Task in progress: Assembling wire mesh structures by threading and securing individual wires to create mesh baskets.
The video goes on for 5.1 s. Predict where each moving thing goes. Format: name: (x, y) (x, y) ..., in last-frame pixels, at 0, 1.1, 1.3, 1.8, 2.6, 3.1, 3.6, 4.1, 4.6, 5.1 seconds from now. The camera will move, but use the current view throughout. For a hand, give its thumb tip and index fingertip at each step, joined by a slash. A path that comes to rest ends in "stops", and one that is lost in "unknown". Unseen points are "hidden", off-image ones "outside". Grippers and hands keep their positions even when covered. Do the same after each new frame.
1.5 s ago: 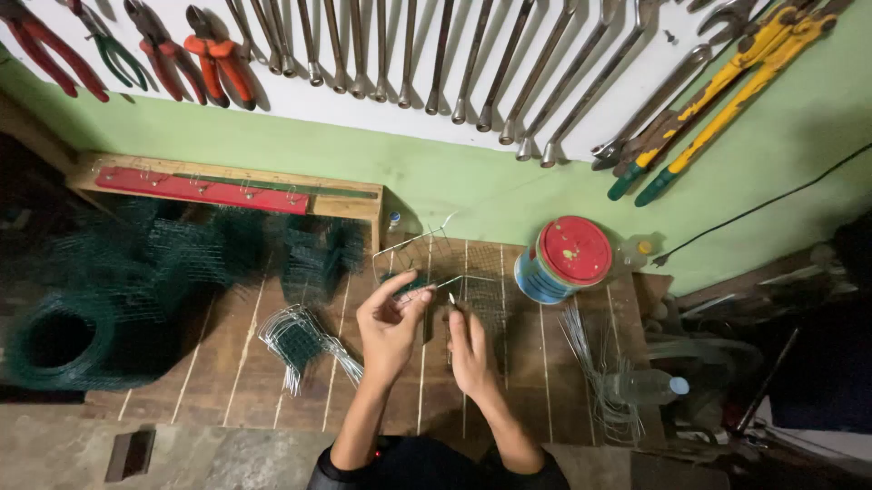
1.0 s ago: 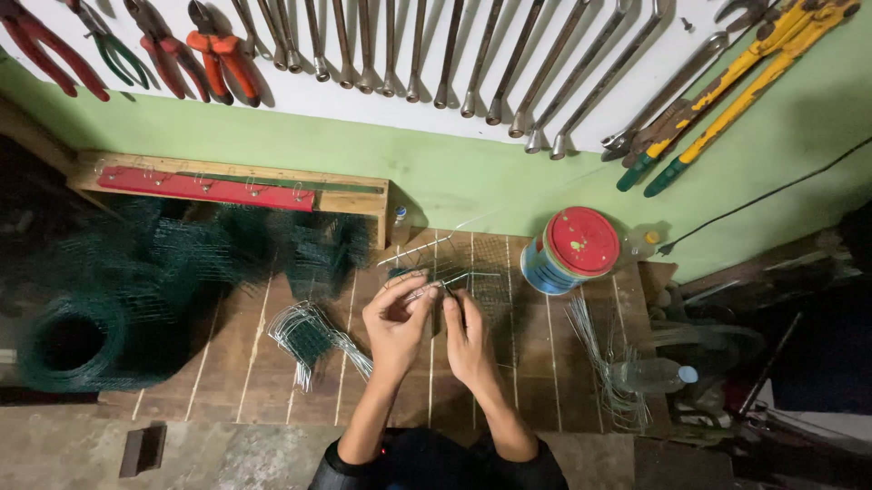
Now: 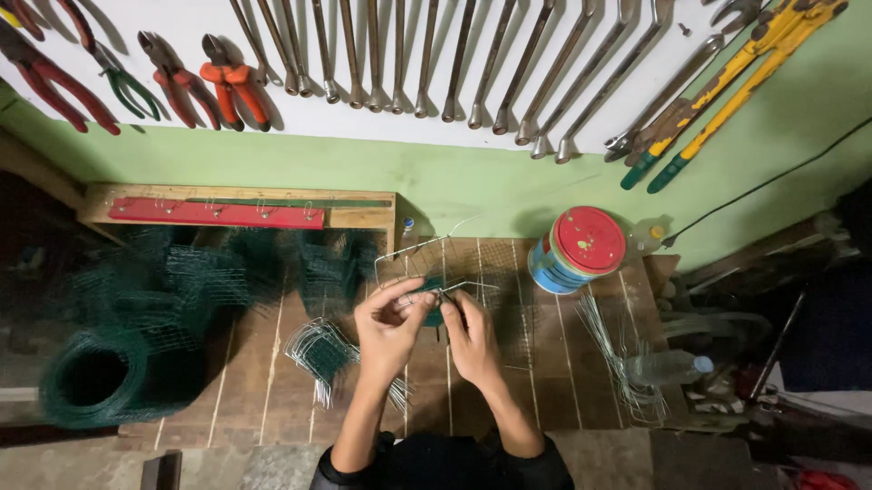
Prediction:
bent wire frame with mesh panel: (424, 268) (423, 274) (420, 275) (433, 283) (439, 289) (430, 283) (412, 277) (411, 285) (418, 279) (443, 277)
small red-handled pliers: (446, 302) (446, 309) (446, 312) (452, 316) (454, 313) (464, 295) (441, 306) (436, 306) (450, 313) (473, 310)
left hand: (428, 300)/(422, 281) (428, 308)/(421, 291) (429, 310)/(421, 291) (426, 320)/(426, 297) (425, 323)/(432, 299) (426, 314)/(420, 283) (424, 304)/(415, 287) (424, 307)/(415, 295) (433, 313)/(421, 293) (456, 314)/(444, 286)
right hand: (445, 304)/(442, 303) (446, 313)/(438, 315) (445, 313)/(438, 315) (441, 320)/(453, 310) (441, 329)/(450, 301) (444, 318)/(455, 289) (441, 313)/(442, 310) (438, 309)/(428, 305) (451, 313)/(446, 311) (472, 312)/(476, 313)

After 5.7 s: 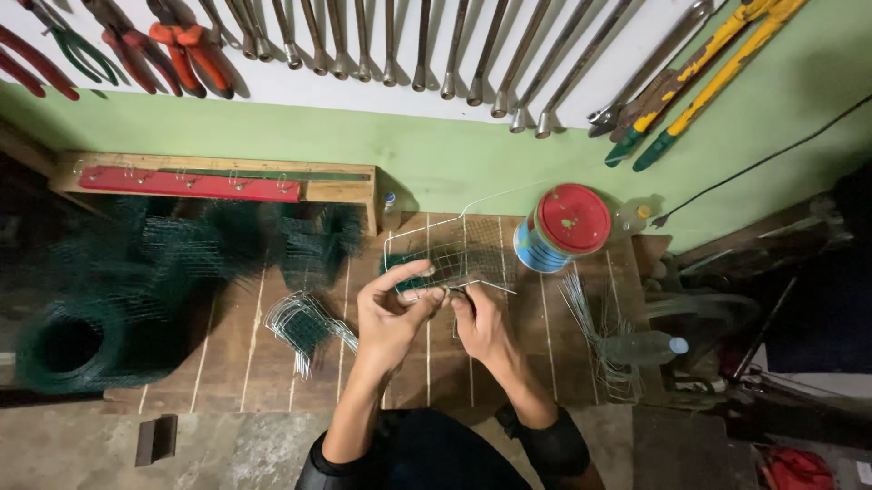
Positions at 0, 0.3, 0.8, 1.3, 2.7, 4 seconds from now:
bent wire frame with mesh panel: (432, 257) (441, 255) (462, 264) (462, 267) (460, 283) (444, 271)
small red-handled pliers: (459, 293) (474, 288) (507, 304) (505, 303) (495, 300) (482, 298)
left hand: (434, 297)/(428, 264) (450, 294)/(441, 263) (464, 311)/(457, 265) (458, 312)/(453, 274) (439, 301)/(440, 278) (447, 307)/(398, 249)
right hand: (452, 294)/(454, 292) (471, 286)/(473, 280) (502, 291)/(493, 293) (498, 287)/(487, 291) (481, 291)/(468, 288) (459, 301)/(456, 298)

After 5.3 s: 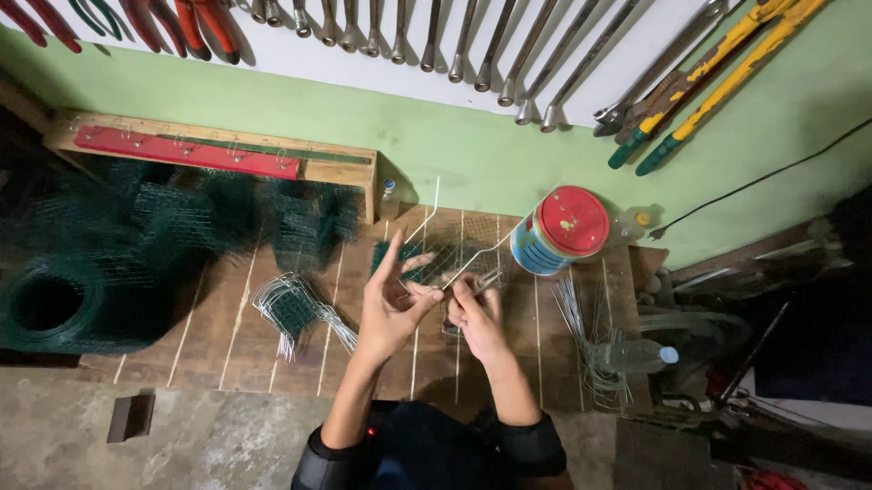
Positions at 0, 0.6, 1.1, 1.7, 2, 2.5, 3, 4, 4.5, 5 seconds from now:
bent wire frame with mesh panel: (439, 259) (435, 257) (438, 259) (430, 267) (421, 259) (416, 257) (398, 258) (419, 255) (422, 255) (400, 254)
small red-handled pliers: (478, 289) (474, 286) (470, 284) (461, 280) (459, 282) (455, 274) (438, 274) (455, 274) (459, 274) (446, 270)
left hand: (438, 294)/(397, 228) (434, 293)/(392, 232) (434, 295)/(400, 235) (397, 272)/(390, 248) (399, 277)/(389, 257) (381, 271)/(385, 260) (371, 269)/(372, 258) (378, 260)/(387, 250) (391, 266)/(391, 255) (377, 258)/(366, 250)
right hand: (458, 285)/(455, 287) (456, 281)/(443, 282) (446, 287)/(448, 290) (439, 285)/(440, 288) (438, 281)/(433, 285) (436, 270)/(437, 280) (419, 269)/(418, 280) (436, 269)/(439, 284) (442, 270)/(433, 270) (429, 261)/(430, 277)

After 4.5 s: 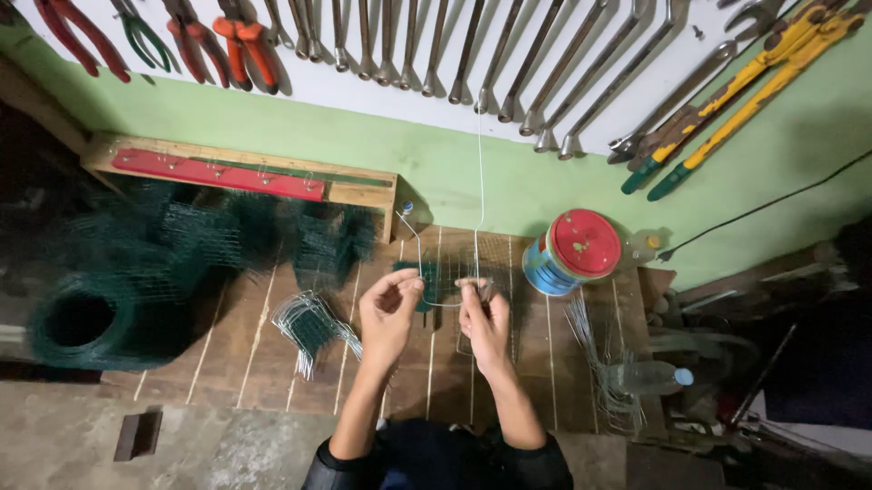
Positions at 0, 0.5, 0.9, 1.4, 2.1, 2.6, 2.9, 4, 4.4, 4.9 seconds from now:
bent wire frame with mesh panel: (448, 274) (427, 273) (438, 271) (430, 278) (437, 277) (425, 286) (430, 281) (427, 293) (416, 299) (413, 303)
small red-handled pliers: (484, 293) (471, 288) (475, 285) (464, 298) (473, 299) (463, 306) (465, 300) (474, 292) (460, 301) (457, 306)
left hand: (418, 285)/(418, 274) (405, 277)/(394, 269) (394, 271)/(403, 263) (403, 272)/(414, 271) (404, 279)/(412, 273) (403, 282)/(405, 283) (402, 280)/(405, 281) (400, 286)/(400, 271) (390, 275)/(399, 281) (386, 274)/(391, 273)
right hand: (467, 288)/(458, 288) (455, 280)/(455, 295) (459, 279)/(454, 296) (449, 288)/(451, 310) (457, 289)/(457, 305) (449, 294)/(452, 310) (451, 293)/(451, 307) (454, 289)/(448, 278) (443, 301)/(438, 282) (438, 307)/(438, 284)

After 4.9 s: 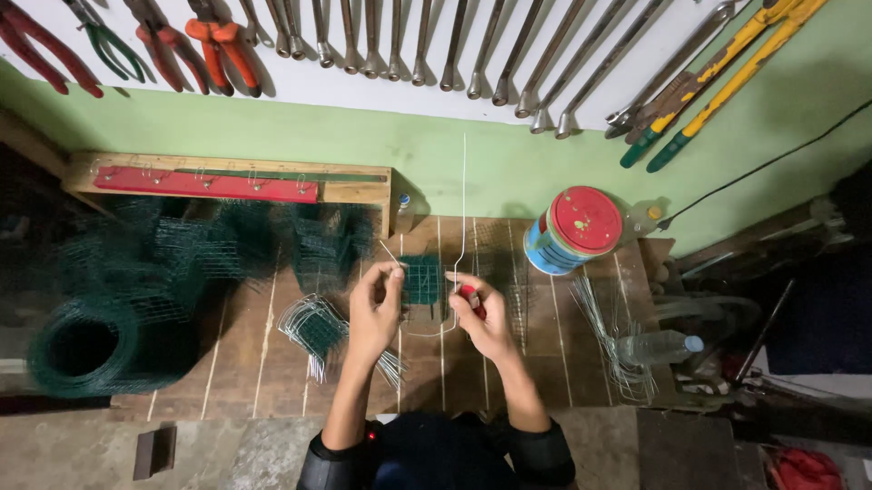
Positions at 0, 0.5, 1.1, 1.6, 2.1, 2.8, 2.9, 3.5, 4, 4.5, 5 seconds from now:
bent wire frame with mesh panel: (428, 298) (425, 302) (424, 303) (424, 295) (453, 266) (480, 254) (483, 253) (486, 256) (487, 265) (489, 264) (487, 257)
small red-handled pliers: (471, 298) (468, 300) (465, 300) (467, 296) (499, 290) (523, 275) (525, 274) (527, 281) (529, 288) (532, 287) (530, 280)
left hand: (400, 271)/(404, 270) (398, 273)/(403, 273) (399, 277)/(405, 278) (394, 275)/(400, 273) (421, 284)/(421, 279) (465, 290)/(464, 265) (465, 290)/(464, 264) (460, 285)/(458, 275) (453, 290)/(454, 282) (458, 292)/(459, 280) (474, 296)/(469, 267)
right hand: (453, 301)/(451, 277) (449, 304)/(448, 267) (450, 307)/(446, 273) (453, 301)/(455, 266) (482, 288)/(477, 297) (505, 269)/(502, 282) (507, 271)/(509, 288) (506, 273)/(502, 276) (507, 281)/(504, 292) (509, 280)/(518, 297) (509, 276)/(508, 287)

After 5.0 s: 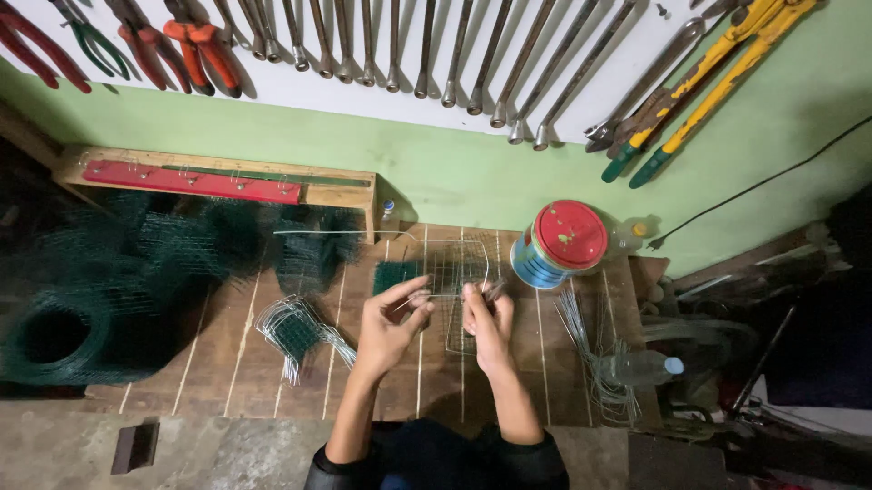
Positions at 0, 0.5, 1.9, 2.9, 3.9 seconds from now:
bent wire frame with mesh panel: (447, 268) (445, 269) (436, 273) (415, 312) (420, 274)
small red-handled pliers: (490, 294) (485, 300) (467, 299) (470, 308) (482, 311)
left hand: (431, 307)/(428, 278) (424, 297)/(421, 280) (409, 291)/(374, 267) (405, 293)/(387, 272) (429, 297)/(424, 284)
right hand: (469, 289)/(469, 300) (463, 293)/(469, 312) (450, 297)/(454, 311) (445, 310)/(456, 321) (456, 298)/(457, 309)

